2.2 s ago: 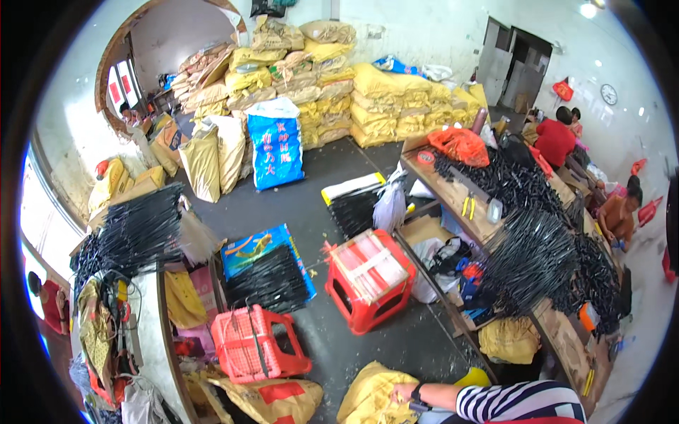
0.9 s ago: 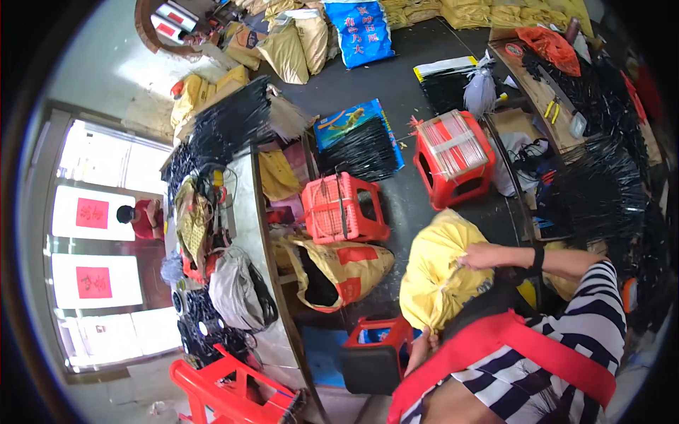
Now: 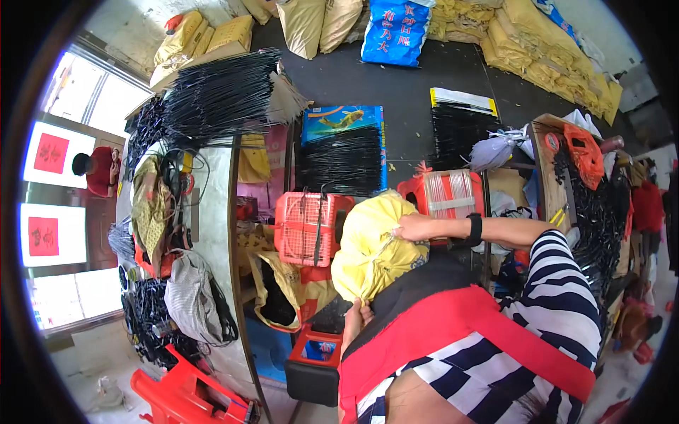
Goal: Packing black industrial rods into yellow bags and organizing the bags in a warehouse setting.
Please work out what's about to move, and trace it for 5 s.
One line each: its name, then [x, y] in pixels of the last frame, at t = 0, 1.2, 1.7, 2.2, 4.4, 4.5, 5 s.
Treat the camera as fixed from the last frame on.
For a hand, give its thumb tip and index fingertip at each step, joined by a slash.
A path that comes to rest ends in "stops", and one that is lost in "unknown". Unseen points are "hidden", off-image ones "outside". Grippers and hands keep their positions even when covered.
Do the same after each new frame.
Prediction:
filled yellow woven sack: [379, 246] [407, 102] [447, 75] [460, 68] [563, 58] [565, 61] [568, 71]
left hand: [357, 297]/[367, 303] [364, 130]/[371, 149] [410, 81]/[408, 90] [429, 58]/[424, 64] [552, 51]/[550, 52] [554, 52]/[552, 54] [555, 63]/[555, 62]
right hand: [393, 235]/[410, 236] [456, 128]/[454, 142] [478, 88]/[479, 92] [482, 83]/[480, 85] [572, 67]/[570, 65] [575, 71]/[573, 69] [579, 82]/[581, 82]

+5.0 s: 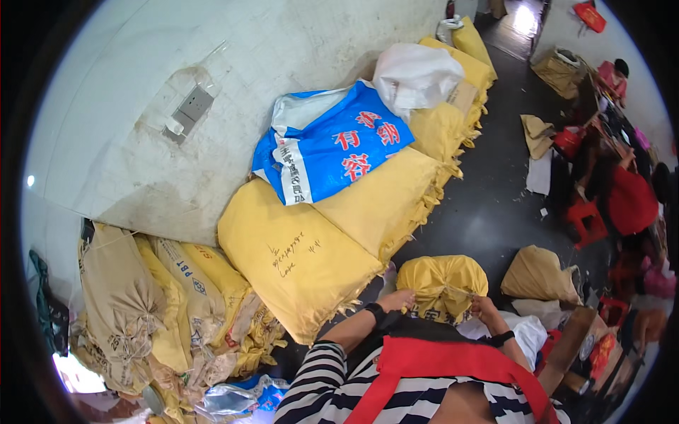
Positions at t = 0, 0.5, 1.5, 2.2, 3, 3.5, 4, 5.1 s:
filled yellow woven sack: [441, 286] [438, 265] [437, 268] [441, 271] [445, 273] [458, 276] [460, 291] [472, 327]
empty blue bag with red characters: [331, 143] [331, 143] [385, 62] [392, 95] [420, 102] stops
left hand: [412, 290]/[410, 295] [420, 274]/[424, 280] [356, 27]/[355, 19] [343, 92]/[334, 95] [417, 277]/[426, 289] [443, 317]/[446, 316] [440, 307]/[440, 321] [416, 396]/[410, 402]
right hand: [473, 298]/[477, 302] [470, 281]/[473, 282] [470, 272]/[467, 275] [472, 268]/[471, 276] [479, 279]/[475, 286] [489, 311]/[486, 313] [499, 301]/[503, 309] [508, 416]/[515, 392]

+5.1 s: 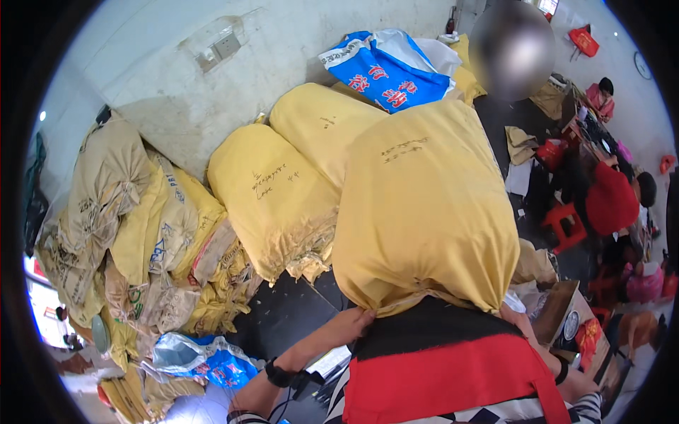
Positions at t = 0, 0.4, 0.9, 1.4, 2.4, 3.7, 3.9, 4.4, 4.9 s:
filled yellow woven sack: [426, 210] [432, 221] [441, 207] [458, 237] [435, 191] [403, 194] [378, 166] [330, 141] [332, 143]
left hand: [373, 311]/[366, 326] [381, 325]/[387, 321] [478, 288]/[467, 289] [470, 298]/[466, 308] [452, 316]/[441, 308] [361, 233]/[364, 232] [338, 204]/[342, 206] [290, 155]/[297, 160] [307, 162]/[306, 173]
right hand: [493, 332]/[493, 306] [491, 202]/[484, 198] [455, 156]/[451, 164] [464, 179]/[469, 181] [468, 125]/[461, 124] [450, 149]/[442, 155] [428, 118]/[420, 125] [358, 86]/[353, 92] [373, 100]/[372, 108]

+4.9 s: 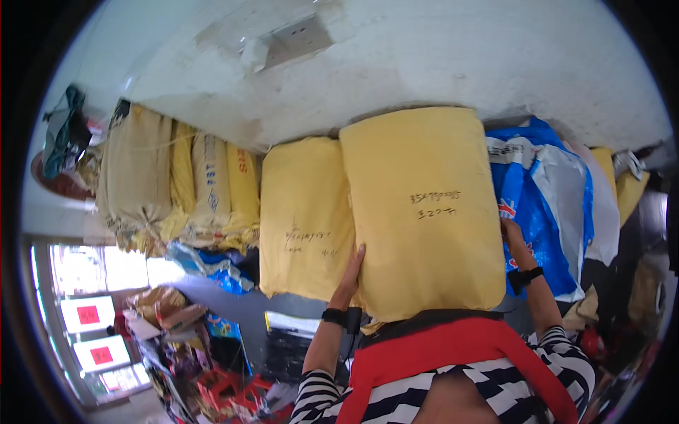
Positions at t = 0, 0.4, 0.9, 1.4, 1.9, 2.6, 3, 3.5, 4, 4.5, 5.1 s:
filled yellow woven sack: [424, 212] [426, 204] [426, 217] [421, 223] [404, 247] stops
left hand: [360, 248]/[360, 242] [387, 302]/[368, 275] [401, 305]/[378, 271] [397, 301]/[382, 264] [311, 348]/[306, 338] [344, 390]/[348, 385] [318, 372]/[323, 369] [296, 373]/[297, 370] [282, 304]/[283, 301] [255, 287]/[259, 285] [389, 342]/[411, 336]
right hand: [502, 218]/[494, 220] [498, 226]/[491, 227] [509, 262]/[505, 249] [510, 260]/[506, 245] [481, 303]/[481, 303] [327, 335]/[331, 335] [280, 304]/[284, 305] [237, 320]/[241, 319] [240, 351]/[243, 347] [251, 347]/[253, 344] [238, 338]/[243, 337]

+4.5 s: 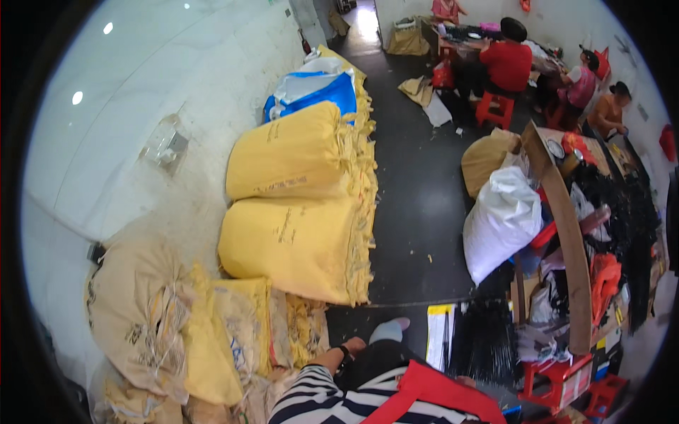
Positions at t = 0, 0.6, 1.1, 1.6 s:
left hand: [365, 355]/[364, 352] [400, 187]/[389, 168] [411, 364]/[415, 364] [415, 339]/[412, 335]
right hand: [459, 378]/[455, 378] [438, 385]/[437, 381] [432, 393]/[427, 391] outside

